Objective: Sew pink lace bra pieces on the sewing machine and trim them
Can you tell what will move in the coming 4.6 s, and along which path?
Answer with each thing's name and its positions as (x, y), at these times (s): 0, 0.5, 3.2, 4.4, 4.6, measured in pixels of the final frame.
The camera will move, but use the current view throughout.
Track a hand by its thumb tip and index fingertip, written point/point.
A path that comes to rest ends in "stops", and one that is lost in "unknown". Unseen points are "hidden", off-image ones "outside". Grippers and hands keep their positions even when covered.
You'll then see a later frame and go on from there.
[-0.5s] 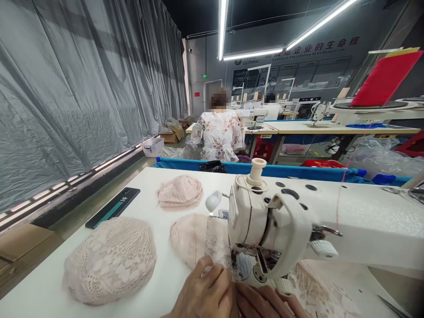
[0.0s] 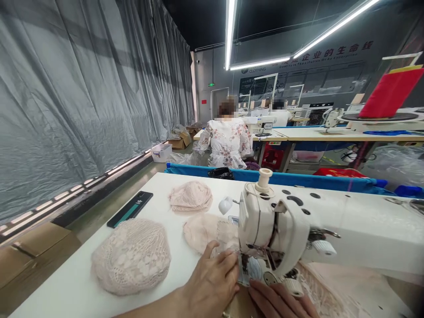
pink lace bra piece: (212, 236) (209, 252) hidden hidden hidden
left hand: (240, 280)/(243, 265) (177, 264)/(181, 275) unknown

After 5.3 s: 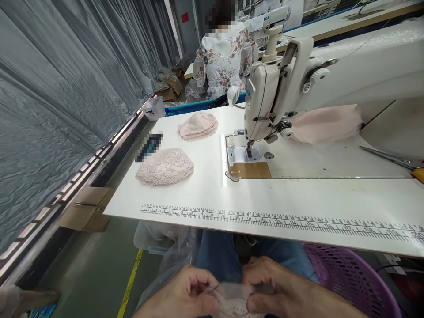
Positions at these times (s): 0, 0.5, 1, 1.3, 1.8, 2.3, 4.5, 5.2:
pink lace bra piece: (233, 302) (231, 305) (239, 311) (239, 313) (241, 307) (246, 309) (252, 312) (255, 313)
left hand: (224, 306)/(224, 304) (234, 314)/outside outside outside outside outside/(221, 311) (247, 310)/(247, 316) (240, 304)/(242, 309)
right hand: (242, 307)/outside outside/(253, 317) outside outside outside outside outside outside

